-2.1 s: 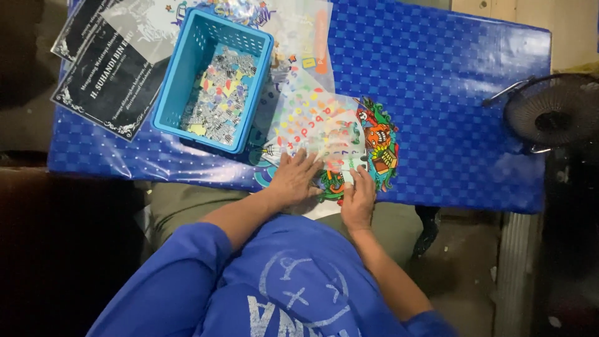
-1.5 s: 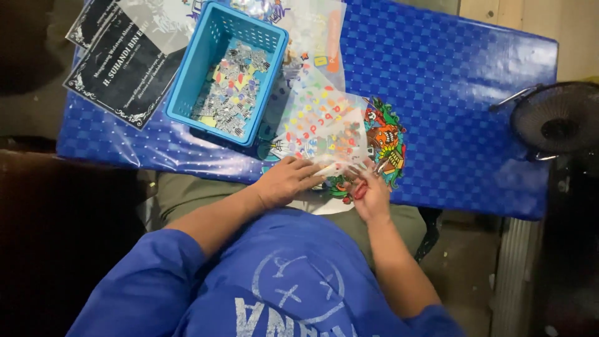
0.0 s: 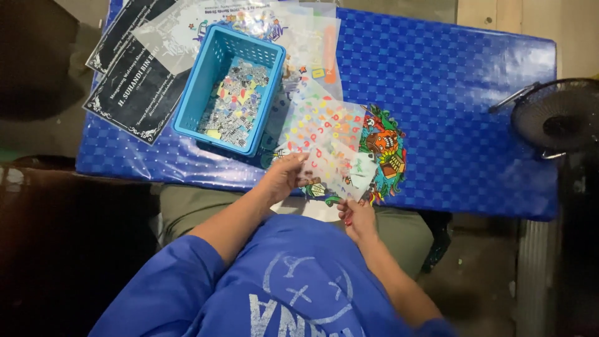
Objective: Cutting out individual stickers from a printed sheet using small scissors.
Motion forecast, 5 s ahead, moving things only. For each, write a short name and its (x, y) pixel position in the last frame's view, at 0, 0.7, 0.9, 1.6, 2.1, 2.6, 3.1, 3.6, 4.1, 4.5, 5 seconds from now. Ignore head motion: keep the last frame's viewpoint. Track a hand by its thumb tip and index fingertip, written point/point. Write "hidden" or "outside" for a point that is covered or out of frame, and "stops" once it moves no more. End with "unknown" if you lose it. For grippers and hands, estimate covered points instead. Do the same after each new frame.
translucent letter sticker sheet: (335, 169) (316, 168) (315, 170) (328, 165) (340, 145) (327, 160) stops
small red-handled scissors: (350, 214) (367, 196) (366, 195) (346, 172) (371, 156) (342, 181) (342, 180) (349, 185) (350, 185) (345, 178) (344, 179)
left hand: (305, 155)/(307, 157) (288, 172)/(288, 163) (287, 173)/(289, 164) (317, 159)/(323, 150) (333, 150)/(334, 148) (324, 165)/(320, 155) (321, 150)/(321, 154) (327, 160)/(324, 156) (323, 154)/(322, 163) stops
right hand: (346, 199)/(351, 200) (365, 191)/(359, 184) (365, 190)/(358, 184) (334, 171)/(331, 168) (365, 145)/(357, 140) (347, 183)/(340, 198) (341, 187)/(333, 180) (352, 180)/(337, 185) (348, 180)/(336, 185) (352, 178)/(330, 182) (350, 180)/(329, 181)

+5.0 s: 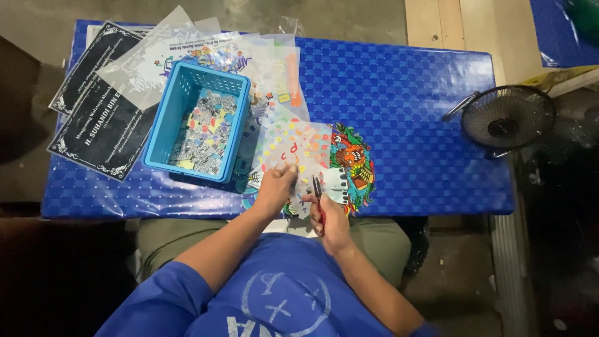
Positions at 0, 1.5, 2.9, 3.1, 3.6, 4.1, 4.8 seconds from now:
left hand: (296, 169)/(297, 182) (301, 169)/(302, 182) (306, 177)/(308, 186) stops

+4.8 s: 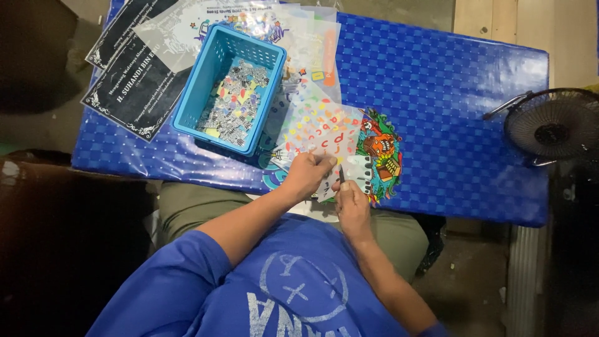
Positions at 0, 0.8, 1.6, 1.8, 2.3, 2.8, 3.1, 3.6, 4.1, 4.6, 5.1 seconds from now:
left hand: (332, 162)/(329, 173) (332, 159)/(332, 167) (333, 163)/(331, 172) (334, 165)/(333, 169) (331, 167)/(326, 172) (343, 170)/(335, 180) (343, 173)/(332, 184) (342, 173)/(331, 182) (332, 162)/(333, 167) (337, 169)/(328, 174) (345, 172)/(332, 175)
right hand: (346, 184)/(332, 191) (345, 184)/(332, 189) (345, 184)/(332, 189) (346, 183)/(333, 189) (349, 182)/(335, 188) (352, 181)/(336, 192) (351, 179)/(339, 195) (350, 179)/(341, 199) (349, 180)/(336, 185) (352, 180)/(338, 187) (354, 177)/(345, 198)

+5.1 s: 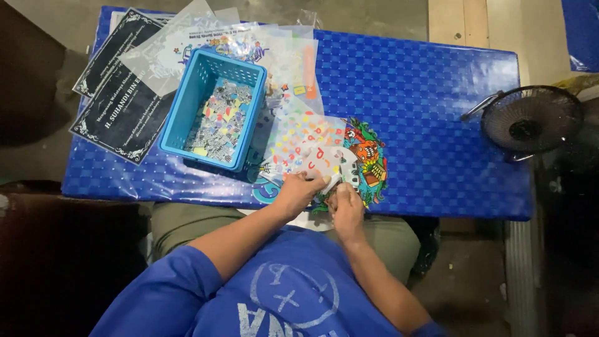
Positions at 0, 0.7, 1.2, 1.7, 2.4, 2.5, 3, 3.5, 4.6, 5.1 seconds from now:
left hand: (332, 180)/(321, 183) (324, 194)/(332, 187) (333, 185)/(324, 191) (329, 180)/(323, 191) (329, 177)/(319, 182) (325, 177)/(315, 182) (327, 176)/(318, 183) (325, 180)/(319, 187) (318, 180)/(308, 185) (318, 174)/(306, 178)
right hand: (342, 184)/(334, 205) (346, 184)/(338, 203) (346, 183)/(338, 203) (346, 183)/(339, 204) (346, 186)/(332, 191) (346, 185)/(332, 191) (346, 186)/(331, 191) (348, 187)/(332, 192) (341, 187)/(328, 195) (341, 188)/(327, 194)

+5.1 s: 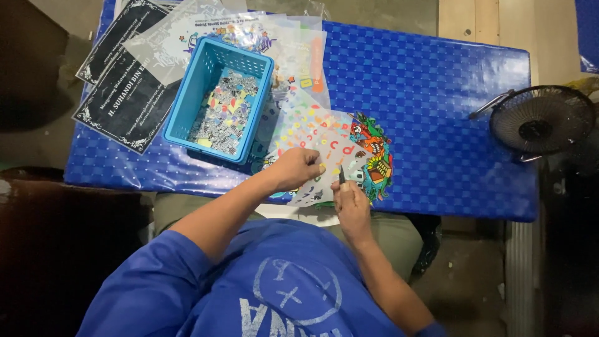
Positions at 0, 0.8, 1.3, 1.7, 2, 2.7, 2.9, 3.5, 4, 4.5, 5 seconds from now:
translucent letter sticker sheet: (328, 168) (335, 163) (333, 162) (332, 162) (330, 160) (331, 159) (331, 158) (329, 160) (335, 162) (340, 163) (341, 160)
left hand: (322, 169)/(310, 173) (321, 171)/(319, 175) (319, 170)/(319, 172) (318, 168)/(316, 167) (320, 160)/(318, 160) (322, 158)/(318, 159) (322, 159)/(318, 161) (324, 159)/(322, 160) (319, 169)/(316, 178) (336, 168)/(334, 172) (334, 170)/(334, 175)
right hand: (345, 184)/(331, 190) (353, 182)/(336, 189) (349, 184)/(333, 189) (348, 184)/(333, 190) (348, 184)/(331, 191) (346, 185)/(331, 191) (346, 185)/(330, 190) (345, 184)/(330, 193) (347, 183)/(332, 189) (348, 180)/(339, 204) (347, 181)/(334, 197)

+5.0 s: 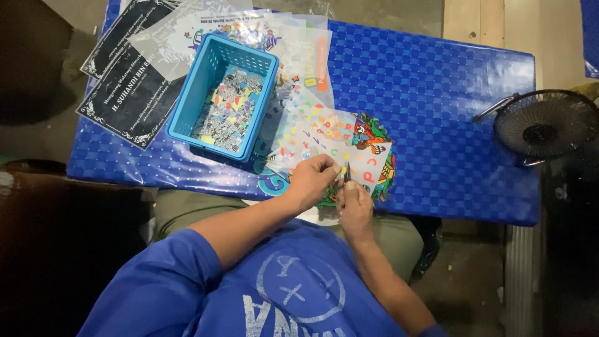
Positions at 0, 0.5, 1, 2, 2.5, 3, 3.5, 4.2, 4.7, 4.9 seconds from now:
translucent letter sticker sheet: (344, 159) (346, 163) (343, 158) (336, 150) (324, 151) (320, 155) (327, 161) stops
small red-handled scissors: (347, 176) (348, 177) (350, 178) (340, 184) (335, 182) stops
left hand: (337, 170)/(338, 174) (339, 172)/(339, 176) (341, 174)/(341, 172) (338, 163)/(337, 166) (320, 169)/(318, 165) (322, 167)/(320, 168) (327, 176)/(326, 181) (326, 178)/(323, 183) stops
right hand: (351, 181)/(337, 196) (351, 181)/(340, 203) (352, 182)/(341, 204) (344, 185)/(332, 198) (340, 182)/(325, 196) (335, 189)/(320, 190) (339, 188)/(325, 194) stops

